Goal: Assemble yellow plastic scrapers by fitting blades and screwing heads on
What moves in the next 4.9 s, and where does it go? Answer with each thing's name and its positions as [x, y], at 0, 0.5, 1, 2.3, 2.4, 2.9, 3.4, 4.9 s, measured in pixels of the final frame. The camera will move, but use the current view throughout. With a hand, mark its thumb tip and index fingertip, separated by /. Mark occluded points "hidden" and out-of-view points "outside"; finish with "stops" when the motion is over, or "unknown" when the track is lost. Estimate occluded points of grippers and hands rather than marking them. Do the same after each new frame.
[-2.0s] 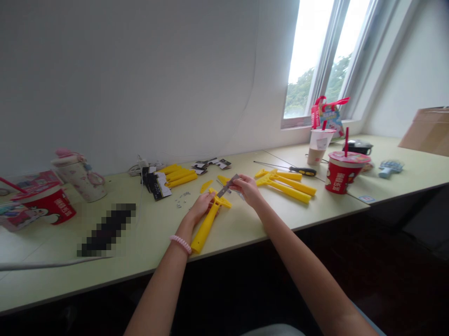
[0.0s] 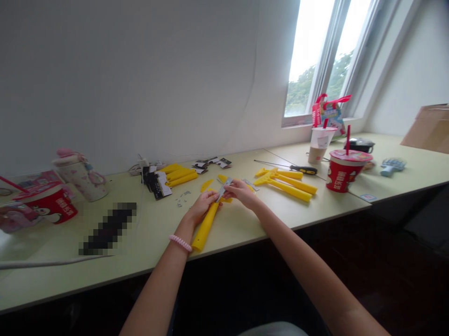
metal scraper blade: [224, 188] [224, 187] [229, 181] [216, 192] stops
left hand: [223, 194]/[221, 197] [223, 196]/[221, 196] [221, 196]/[214, 183] [213, 190]/[210, 193] [211, 189]/[208, 192] [208, 187]/[207, 191] [210, 189]/[209, 191] [206, 190]/[206, 192]
right hand: [223, 186]/[226, 188] [222, 193]/[221, 194] [230, 181]/[226, 183] [222, 194]/[224, 201] [221, 194]/[224, 201] [223, 194]/[224, 198] [222, 192]/[222, 197] [227, 178]/[223, 175]

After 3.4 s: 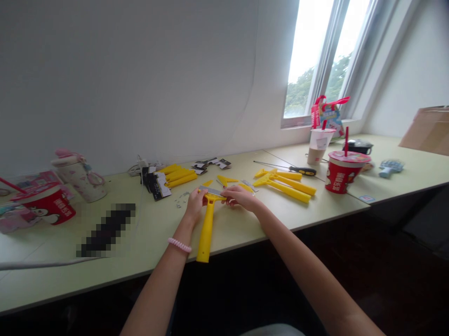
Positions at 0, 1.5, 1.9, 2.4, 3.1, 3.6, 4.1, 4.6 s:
yellow scraper head plate: [223, 181] [220, 178] [222, 175] [238, 175] [218, 183] [212, 192] stops
right hand: [221, 193]/[221, 198] [226, 179]/[222, 176] [225, 175]/[227, 169] [241, 164]/[241, 170] [221, 192]/[217, 187] [217, 198]/[217, 193] stops

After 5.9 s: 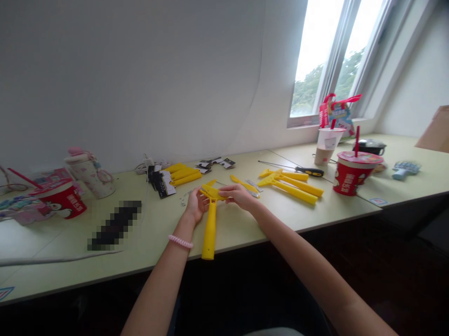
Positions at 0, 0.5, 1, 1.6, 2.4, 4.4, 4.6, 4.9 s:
yellow scraper head plate: [212, 191] [212, 192] [212, 193] [215, 193] [227, 204] [224, 199] stops
left hand: [203, 188]/[208, 188] [203, 189]/[206, 189] [203, 189]/[207, 189] [215, 191]/[218, 196] [226, 199]/[228, 202] [219, 199]/[223, 194] [221, 198]/[223, 198] [222, 200]/[223, 203]

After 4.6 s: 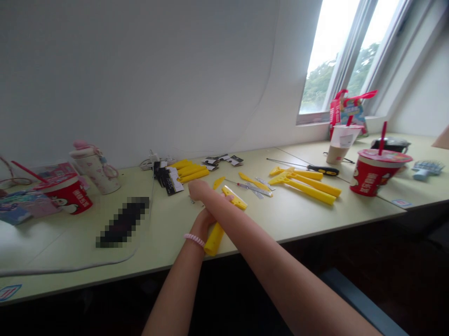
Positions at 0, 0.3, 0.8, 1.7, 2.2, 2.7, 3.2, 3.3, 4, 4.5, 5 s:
yellow plastic scraper handle: [217, 231] [220, 227] [222, 227] [221, 228] [221, 227] [221, 226] [221, 225] [221, 225] [221, 223] [224, 228] [232, 193]
right hand: [193, 195]/[189, 190] [205, 185]/[204, 185] [232, 191]/[228, 191] [206, 182]/[200, 182] [189, 193]/[185, 190] [191, 192]/[187, 191] [238, 192]/[237, 191] [240, 196]/[239, 195] [238, 197]/[237, 189] stops

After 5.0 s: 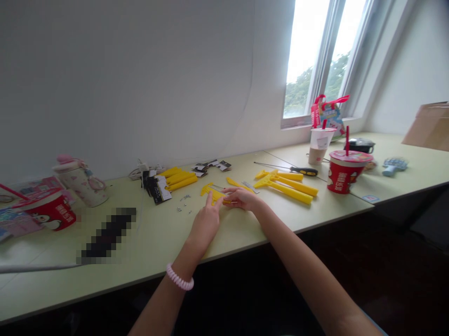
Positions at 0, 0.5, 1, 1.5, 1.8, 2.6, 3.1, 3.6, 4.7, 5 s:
yellow plastic scraper handle: [216, 199] [217, 198] [216, 199] [200, 218] [204, 213] [203, 214] [185, 204] [183, 206] [196, 214] [196, 214]
yellow scraper head plate: [217, 196] [217, 196] [217, 197] [213, 185] [216, 184] [218, 187] [183, 177] [181, 177] [207, 185] [209, 186]
left hand: [217, 211]/[223, 199] [215, 212]/[222, 199] [215, 212]/[221, 198] [214, 200]/[212, 188] [217, 196]/[215, 184] [218, 197]/[215, 183] [185, 186]/[180, 175] [182, 186]/[178, 177] [209, 195]/[206, 184] [210, 196]/[207, 184]
right hand: [225, 200]/[222, 192] [224, 199]/[221, 192] [222, 195]/[220, 193] [227, 181]/[222, 183] [224, 186]/[221, 183] [225, 187]/[224, 186] [210, 199]/[207, 196] [190, 210]/[188, 210] [218, 189]/[217, 188] [218, 189]/[218, 188]

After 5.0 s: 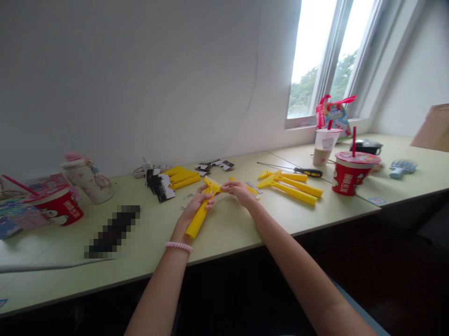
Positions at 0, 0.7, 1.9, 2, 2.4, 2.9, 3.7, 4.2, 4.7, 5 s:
small clear-handled screwdriver: hidden [236, 191] [233, 182] [233, 182] [234, 183] [236, 184] [237, 185] stops
right hand: [222, 188]/[222, 188] [237, 187]/[237, 188] [236, 178]/[235, 179] [236, 178]/[235, 179] [235, 178]/[238, 183] [242, 176]/[238, 179] [242, 181]/[238, 182] [239, 179]/[239, 185] [239, 179]/[238, 184] [239, 180]/[237, 180]

